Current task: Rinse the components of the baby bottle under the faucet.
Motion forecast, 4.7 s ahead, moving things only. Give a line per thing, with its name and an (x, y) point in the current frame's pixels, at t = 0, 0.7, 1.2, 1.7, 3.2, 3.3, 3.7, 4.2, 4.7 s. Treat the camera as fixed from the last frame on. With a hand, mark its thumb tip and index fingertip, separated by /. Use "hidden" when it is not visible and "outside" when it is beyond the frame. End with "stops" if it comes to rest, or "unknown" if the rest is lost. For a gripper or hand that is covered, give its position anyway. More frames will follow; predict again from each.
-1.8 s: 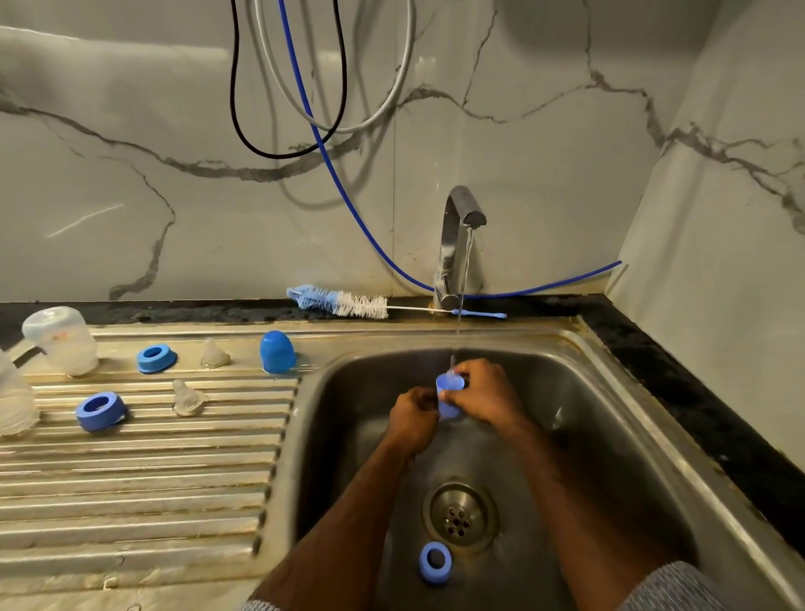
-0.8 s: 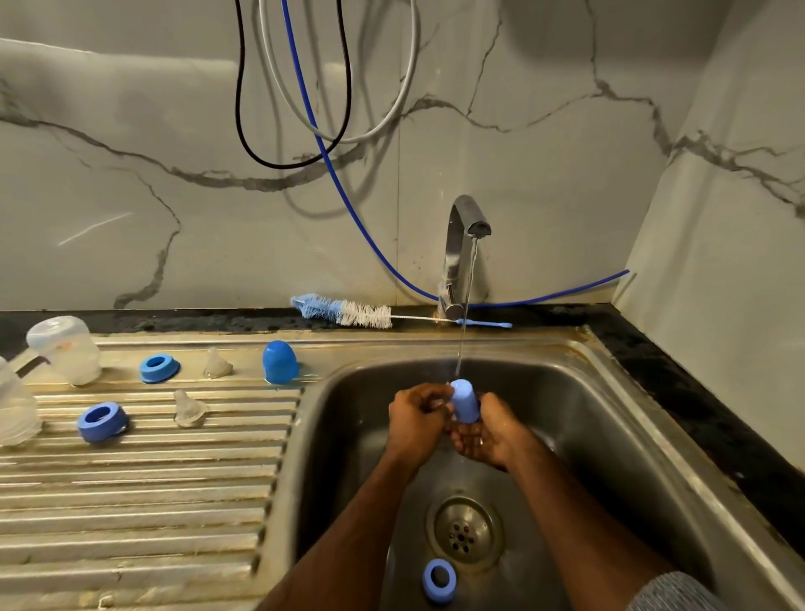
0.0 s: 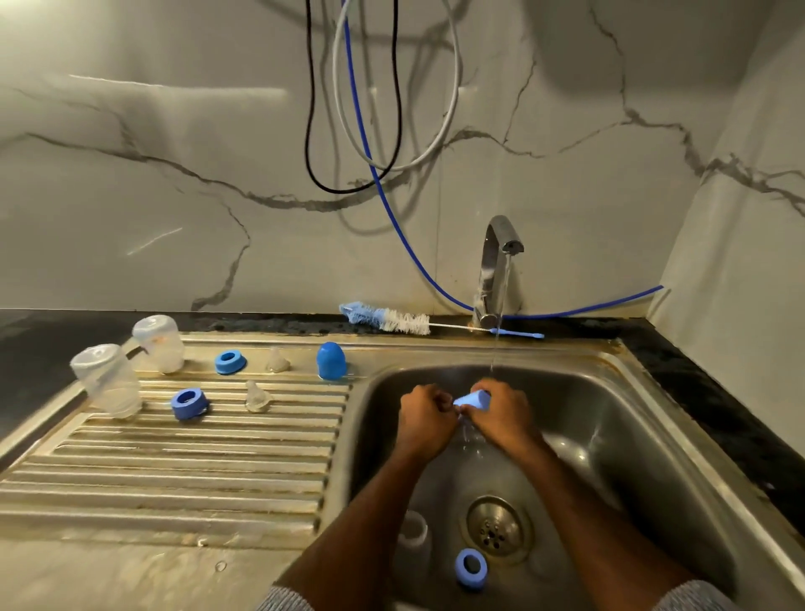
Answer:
light blue cylindrical bottle cap: (473, 401) (326, 369) (315, 386) stops
small clear baby bottle: (413, 539) (413, 539) (413, 539) (413, 539) (492, 379) (489, 388) (483, 388) (468, 387) (488, 387)
left hand: (456, 410)/(452, 407) (295, 388)/(291, 394) (295, 407)/(291, 412) (400, 430)/(401, 433) (483, 388)/(487, 392) (493, 401)/(481, 388) (458, 385)/(494, 401) (481, 407)/(461, 382) (459, 380)/(493, 398)
right hand: (461, 413)/(471, 395) (321, 382)/(333, 343) (327, 402)/(338, 361) (438, 542)/(407, 485) (482, 368)/(483, 369) (485, 368)/(488, 370) (494, 361)/(476, 371) (481, 369)/(474, 363) (485, 369)/(480, 371)

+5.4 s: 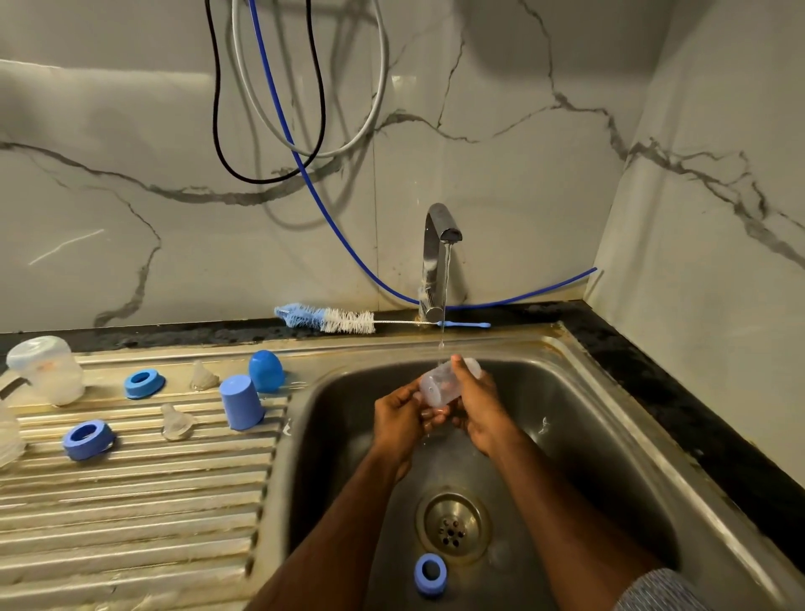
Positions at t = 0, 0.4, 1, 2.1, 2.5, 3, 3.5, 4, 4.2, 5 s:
small clear baby bottle: (448, 382) (436, 399) (433, 417) (432, 413) (435, 402) (450, 395) (426, 403) (428, 394) (424, 393) (377, 411)
left hand: (425, 393)/(439, 384) (415, 417)/(432, 414) (411, 425)/(418, 409) (413, 418)/(417, 407) (411, 407)/(412, 404) (436, 396)/(436, 368) (417, 379)/(409, 389) (427, 421)/(409, 405) (428, 414)/(406, 389) (315, 407)/(322, 405)
right hand: (453, 357)/(451, 369) (424, 410)/(430, 374) (424, 416)/(427, 383) (414, 410)/(428, 393) (419, 393)/(439, 387) (466, 386)/(434, 419) (441, 382)/(436, 422) (425, 405)/(439, 378) (427, 405)/(440, 379) (366, 445)/(379, 391)

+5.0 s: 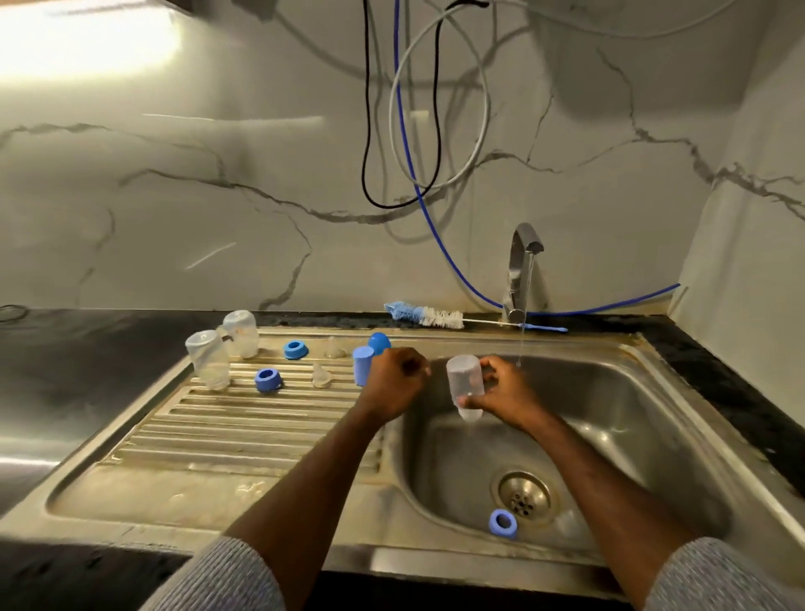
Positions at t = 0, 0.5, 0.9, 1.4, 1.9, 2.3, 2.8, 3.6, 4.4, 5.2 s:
small clear baby bottle: (467, 384) (292, 378) (181, 392) (173, 392) (172, 394) (172, 394) (172, 394) hidden hidden hidden
light blue screw ring: (503, 523) (503, 523) (503, 523) (503, 523) (503, 523) (503, 523) (503, 523) (523, 387) (515, 372) (514, 374)
left hand: (423, 370)/(428, 370) (235, 411)/(232, 414) (144, 427)/(140, 430) (151, 423)/(147, 424) (201, 435)/(195, 436) (351, 395)/(345, 402) (504, 403)/(497, 412) (487, 386)/(495, 381) (505, 376)/(515, 378) (507, 370)/(526, 380)
right hand: (459, 405)/(470, 368) (266, 407)/(291, 362) (152, 413)/(182, 372) (147, 420)/(180, 374) (238, 407)/(235, 382) (395, 405)/(390, 397) (525, 517)/(507, 502) (513, 393)/(519, 382) (521, 365)/(517, 367) (519, 367)/(517, 372)

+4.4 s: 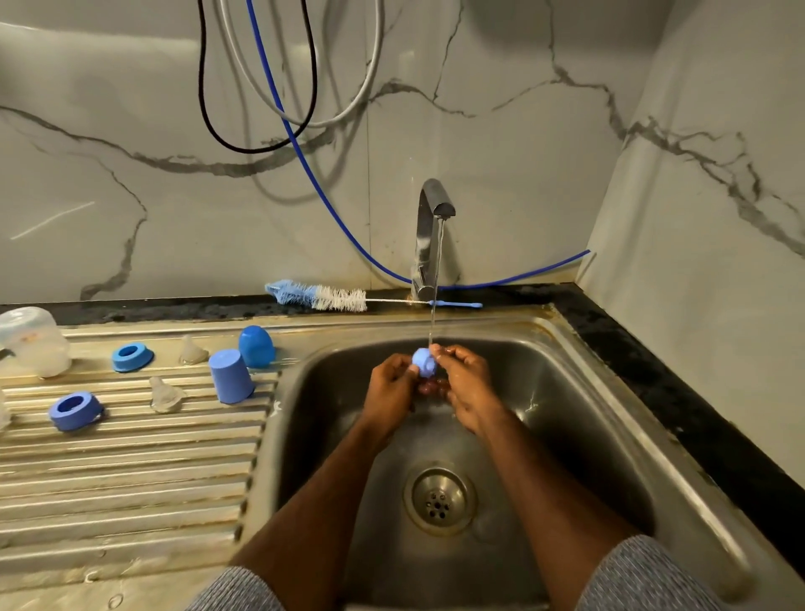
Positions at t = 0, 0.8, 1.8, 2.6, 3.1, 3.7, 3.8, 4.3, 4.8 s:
left hand: (414, 369)/(425, 370) (416, 362)/(438, 370) (407, 358)/(447, 373) (433, 375)/(411, 348) (414, 356)/(432, 367) (422, 361)/(432, 360) (418, 356)/(435, 361) (419, 373)/(429, 356) (419, 381)/(440, 375)
right hand: (432, 353)/(427, 356) (430, 355)/(428, 361) (432, 351)/(422, 354) (436, 353)/(423, 355) (423, 365)/(430, 386) (429, 360)/(436, 378) (424, 356)/(442, 380) (421, 373)/(441, 381) (441, 362)/(447, 365)

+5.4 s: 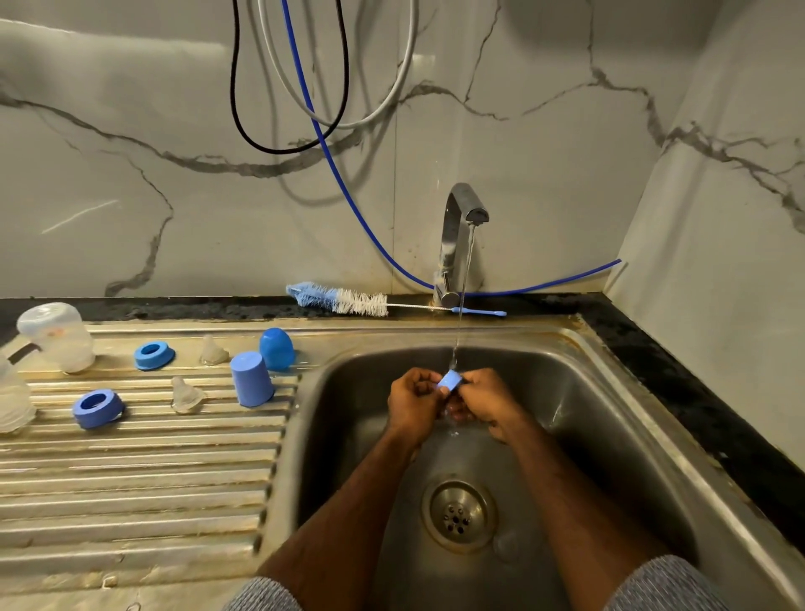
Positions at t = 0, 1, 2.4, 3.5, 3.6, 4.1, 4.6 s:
light blue screw ring: (449, 382) (449, 386) (354, 399) (74, 465) (44, 473) stops
clear silicone nipple: (507, 546) (507, 546) hidden hidden hidden hidden (471, 438)
left hand: (445, 390)/(444, 382) (436, 392)/(441, 375) (266, 404)/(257, 428) (93, 453)/(60, 494) (180, 430)/(155, 463) (461, 437)/(454, 451) (435, 412)/(440, 414)
right hand: (450, 387)/(443, 395) (449, 406)/(457, 383) (345, 422)/(349, 388) (153, 440)/(144, 420) (248, 426)/(238, 418) (514, 512)/(507, 502) (480, 447)/(466, 451)

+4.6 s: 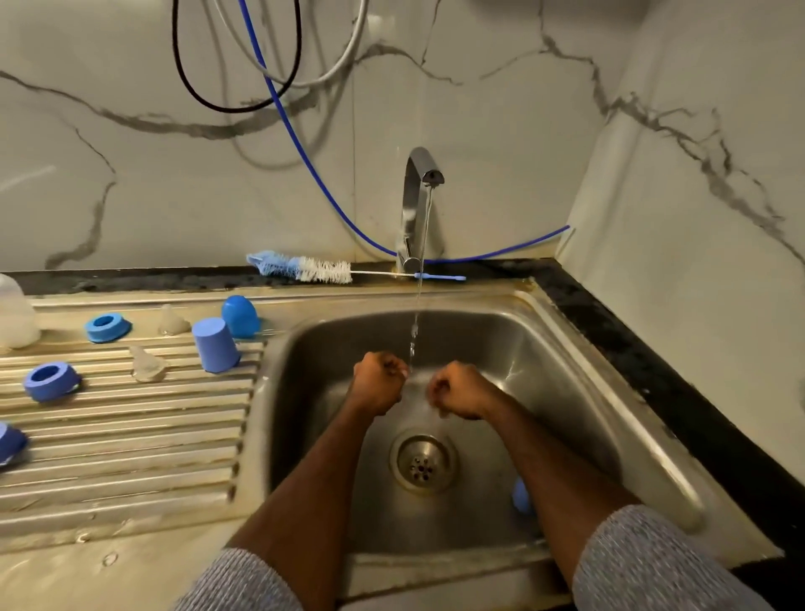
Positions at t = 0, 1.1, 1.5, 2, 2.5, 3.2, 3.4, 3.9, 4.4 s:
clear silicone nipple: (435, 394) (414, 342) (414, 343) (402, 340) (413, 338) (412, 340) (413, 351) (406, 341) (409, 333)
left hand: (401, 372)/(406, 374) (403, 340)/(410, 339) (404, 340)/(410, 339) (394, 344)/(406, 342) (411, 345)/(405, 332) (402, 349)/(401, 338) (407, 359)/(413, 349) (405, 350)/(415, 337) (404, 341)/(415, 333)
right hand: (443, 403)/(430, 406) (417, 333)/(411, 331) (412, 327)/(407, 328) (406, 331)/(400, 329) (418, 333)/(409, 331) (404, 351)/(412, 333) (404, 358)/(414, 342) (400, 340)/(403, 333) (409, 335)/(407, 331)

